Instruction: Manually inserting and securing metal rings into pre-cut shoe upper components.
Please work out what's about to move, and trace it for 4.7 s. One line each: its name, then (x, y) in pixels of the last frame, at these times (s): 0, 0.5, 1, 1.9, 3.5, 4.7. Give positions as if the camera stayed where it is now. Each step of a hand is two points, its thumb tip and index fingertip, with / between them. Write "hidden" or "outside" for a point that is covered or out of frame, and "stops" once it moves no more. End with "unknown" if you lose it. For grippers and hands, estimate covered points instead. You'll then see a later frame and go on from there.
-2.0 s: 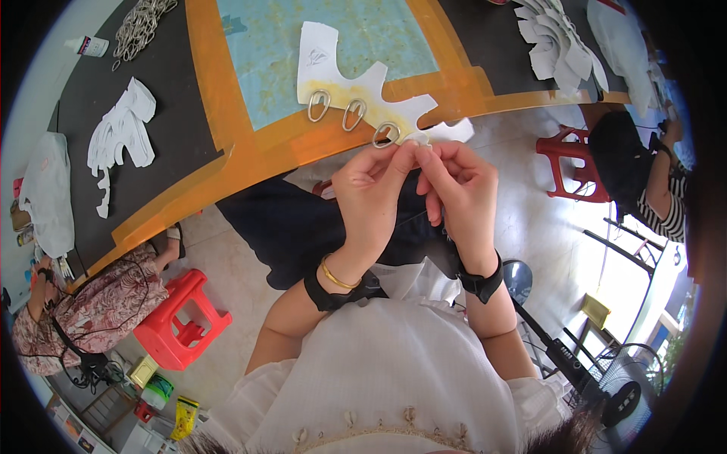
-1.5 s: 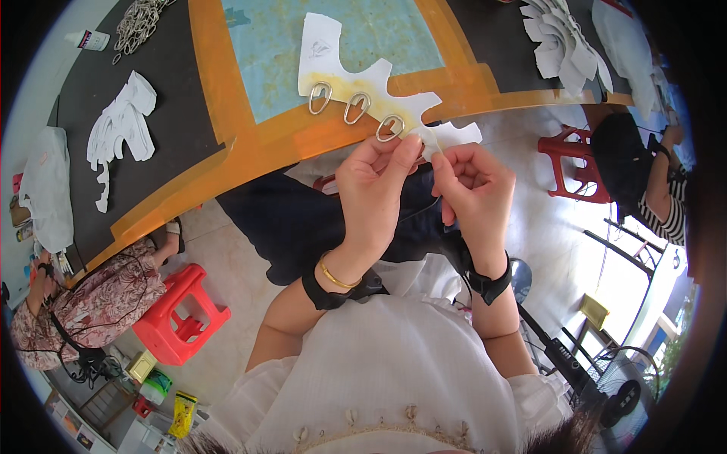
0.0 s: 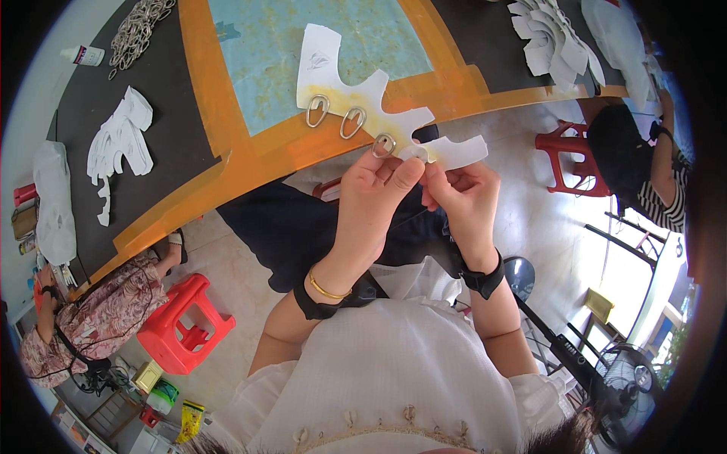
left hand: (409, 153)/(419, 154) (406, 148)/(414, 150) (403, 152)/(408, 157) (401, 152)/(407, 151) (390, 170)/(400, 185) (401, 195)/(398, 190)
right hand: (427, 169)/(424, 163) (430, 168)/(426, 161) (403, 173)/(437, 159) (416, 154)/(428, 152) (411, 158)/(423, 96) (415, 189)/(436, 104)

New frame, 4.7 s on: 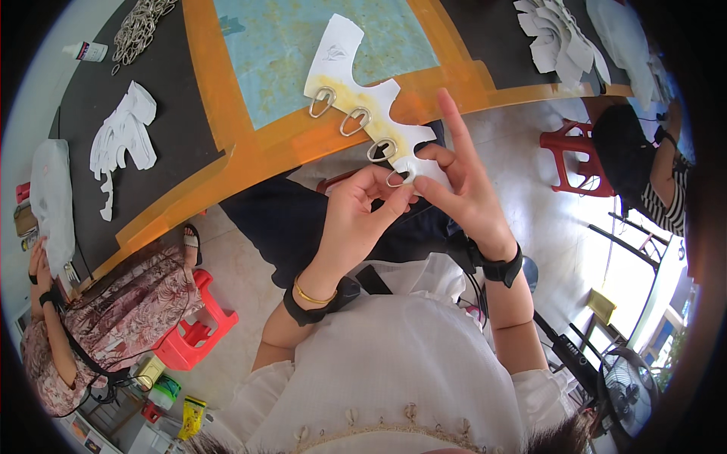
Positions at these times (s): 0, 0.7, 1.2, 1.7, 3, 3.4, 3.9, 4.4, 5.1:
left hand: (407, 191)/(404, 186) (406, 194)/(401, 186) (396, 176)/(394, 174) (394, 174)/(393, 171) (408, 190)/(408, 186) (405, 189)/(403, 190) (400, 191)/(398, 198) (392, 194)/(393, 197) (386, 150)/(408, 138)
right hand: (421, 185)/(442, 100) (420, 179)/(444, 99) (416, 181)/(435, 106) (409, 171)/(435, 100) (419, 172)/(447, 97) (425, 156)/(445, 94) (434, 145)/(441, 98) (411, 155)/(407, 113) (426, 149)/(422, 106)

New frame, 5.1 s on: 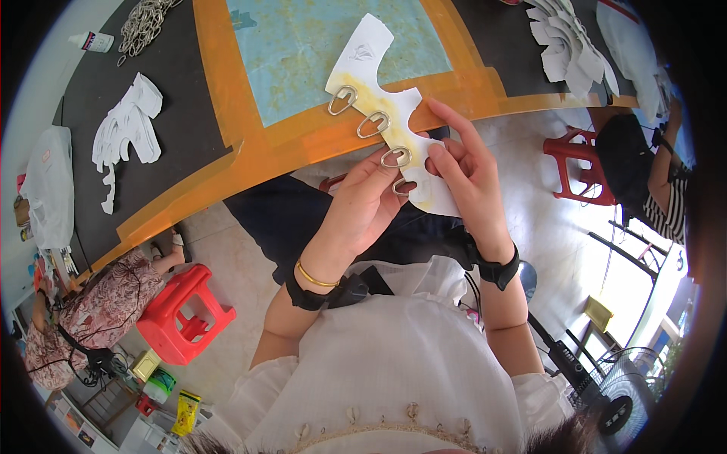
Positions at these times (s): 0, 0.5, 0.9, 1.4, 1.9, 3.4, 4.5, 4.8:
white shoe upper piece with metal rings: (398, 123) (400, 126) (401, 124) (401, 124) (398, 117) (379, 101) (385, 118) (389, 118)
left hand: (394, 152)/(417, 140) (394, 158)/(407, 144) (390, 164)/(403, 160) (387, 163)/(403, 164) (392, 162)/(405, 155) (374, 127)/(389, 130) (378, 148)/(391, 155) (384, 149)/(394, 152)
right hand: (435, 152)/(432, 109) (426, 151)/(429, 105) (427, 147)/(444, 95) (437, 146)/(471, 93) (414, 163)/(450, 104) (449, 212)/(467, 166) (428, 182)/(463, 141) (421, 167)/(483, 113)

